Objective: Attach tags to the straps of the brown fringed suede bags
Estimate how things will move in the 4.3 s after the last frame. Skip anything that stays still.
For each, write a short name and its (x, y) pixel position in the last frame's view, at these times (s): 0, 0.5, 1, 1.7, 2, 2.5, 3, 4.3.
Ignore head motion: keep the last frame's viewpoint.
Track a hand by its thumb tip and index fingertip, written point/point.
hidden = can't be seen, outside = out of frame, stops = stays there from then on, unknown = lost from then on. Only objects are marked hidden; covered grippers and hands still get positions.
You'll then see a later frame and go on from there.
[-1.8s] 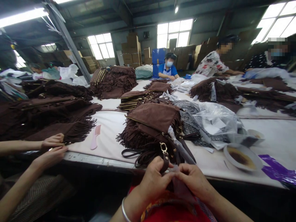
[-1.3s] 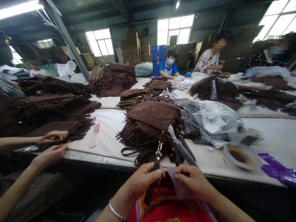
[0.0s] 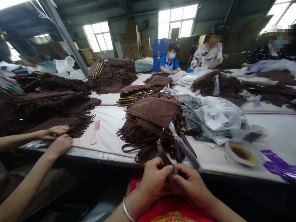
brown wrist strap with gold clasp: (165, 158) (167, 158) (167, 159) (166, 163) (166, 163) (166, 160) (164, 160) (157, 165)
clear plastic sleeve: (176, 181) (178, 186) (173, 183) (166, 176) (167, 175) (166, 175) (163, 179) (156, 174)
left hand: (172, 168)/(170, 169) (171, 168)/(175, 173) (165, 172)/(168, 174) (159, 170)/(163, 173) (159, 169)/(163, 173) (161, 168)/(163, 170) (161, 144)/(165, 148) (155, 148)/(157, 150)
right hand: (173, 176)/(169, 171) (172, 175)/(170, 170) (170, 176)/(167, 171) (163, 154)/(169, 162) (165, 155)/(170, 163) (172, 169)/(173, 174) (169, 165)/(167, 170) (163, 146)/(162, 149)

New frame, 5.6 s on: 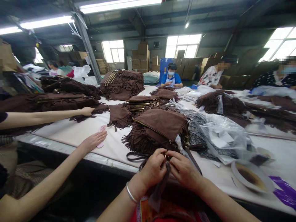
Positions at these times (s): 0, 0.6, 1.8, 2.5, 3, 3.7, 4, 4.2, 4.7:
brown wrist strap with gold clasp: (163, 179) (165, 179) (164, 181) (163, 176) (165, 169) (162, 185) (166, 186) (174, 184) (184, 185)
clear plastic sleeve: (160, 188) (164, 186) (164, 186) (161, 182) (165, 169) (161, 189) (165, 193) (174, 192) (187, 192)
left hand: (164, 164)/(168, 164) (164, 162)/(165, 163) (168, 173)/(169, 176) (162, 156)/(164, 160) (165, 150)/(166, 155) (173, 160)/(171, 165) (174, 162)/(172, 163) (178, 157)/(177, 158) (175, 153)/(177, 158)
right hand: (171, 164)/(168, 166) (173, 162)/(172, 166) (170, 154)/(167, 159) (168, 153)/(168, 157) (170, 154)/(168, 155) (174, 153)/(176, 160) (175, 173)/(172, 179) (175, 192)/(171, 198) (177, 163)/(177, 172)

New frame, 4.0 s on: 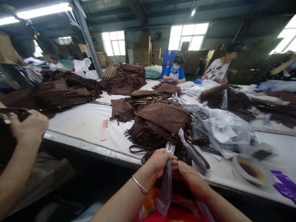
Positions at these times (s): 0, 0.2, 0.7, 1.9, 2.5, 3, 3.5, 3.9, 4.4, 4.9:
brown wrist strap with gold clasp: (167, 176) (176, 175) (185, 175) (178, 168) (175, 175) (181, 182) (172, 164) (171, 167) (171, 181) (161, 181)
clear plastic sleeve: (166, 182) (176, 181) (188, 182) (179, 170) (177, 180) (184, 187) (173, 168) (173, 173) (172, 184) (161, 183)
left hand: (176, 154)/(173, 155) (180, 149)/(178, 150) (177, 146)/(179, 151) (175, 147)/(172, 149) (175, 143)/(166, 142) (177, 143)/(167, 143) (165, 143)/(164, 152) (161, 139)/(162, 146) (173, 160)/(174, 166) (167, 158)/(167, 162)
right hand: (177, 164)/(173, 170) (176, 181)/(172, 186) (179, 155)/(179, 163) (173, 171)/(171, 166) (181, 182)/(173, 189) (169, 158)/(171, 167) (170, 163)/(173, 173) (170, 166)/(172, 177) (167, 169)/(167, 180) (168, 148)/(165, 155)

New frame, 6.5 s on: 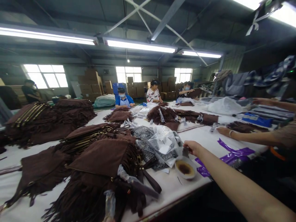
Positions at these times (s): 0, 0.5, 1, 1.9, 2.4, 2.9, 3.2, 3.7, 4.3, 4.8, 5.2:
clear plastic sleeve: hidden hidden (103, 218) (100, 220) outside outside outside outside outside outside outside
right hand: (182, 141)/(185, 145) (191, 157)/(193, 160) outside outside outside outside outside outside outside outside outside

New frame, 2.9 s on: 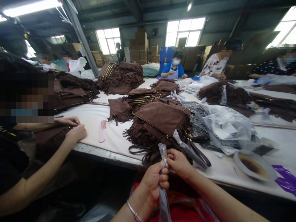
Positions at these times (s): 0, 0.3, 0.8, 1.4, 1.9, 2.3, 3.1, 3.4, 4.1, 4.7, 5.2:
brown wrist strap with gold clasp: (163, 179) (161, 169) (159, 162) (156, 160) (153, 162) (151, 163) (151, 180) (151, 179) (158, 167) (159, 175) (159, 166)
clear plastic sleeve: (163, 179) (163, 165) (164, 158) (164, 155) (161, 159) (158, 161) (157, 178) (155, 178) (157, 162) (158, 172) (160, 161)
left hand: (164, 160)/(165, 164) (163, 160)/(165, 169) (157, 166)/(160, 166) (153, 166)/(156, 165) (151, 166)/(155, 167) (152, 169)/(156, 168) (157, 165)/(155, 171) (157, 160)/(159, 166) (163, 164)/(158, 157) (157, 159)/(161, 159) (157, 162)/(161, 163)
right hand: (165, 159)/(164, 157) (162, 161)/(161, 160) (160, 153)/(153, 156) (154, 152)/(146, 155) (151, 151)/(143, 154) (150, 156)/(143, 158) (159, 169)/(158, 170) (177, 164)/(172, 163) (177, 166)/(173, 167) (163, 154)/(161, 160) (159, 153)/(163, 158)

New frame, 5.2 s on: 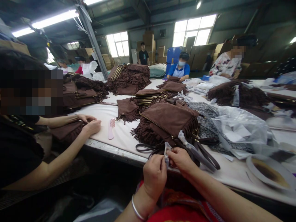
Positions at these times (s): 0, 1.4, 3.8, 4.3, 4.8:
brown wrist strap with gold clasp: (166, 164) (160, 157) hidden hidden (160, 152)
clear plastic sleeve: (166, 160) (162, 152) (162, 147) stops
clear plastic sleeve: hidden hidden hidden (233, 131) (239, 139)
left hand: (164, 160)/(168, 161) (161, 160)/(163, 153) unknown
right hand: (166, 151)/(169, 156) (179, 151)/(180, 146) (238, 136)/(234, 136) (235, 138)/(232, 137) (236, 134)/(233, 138)

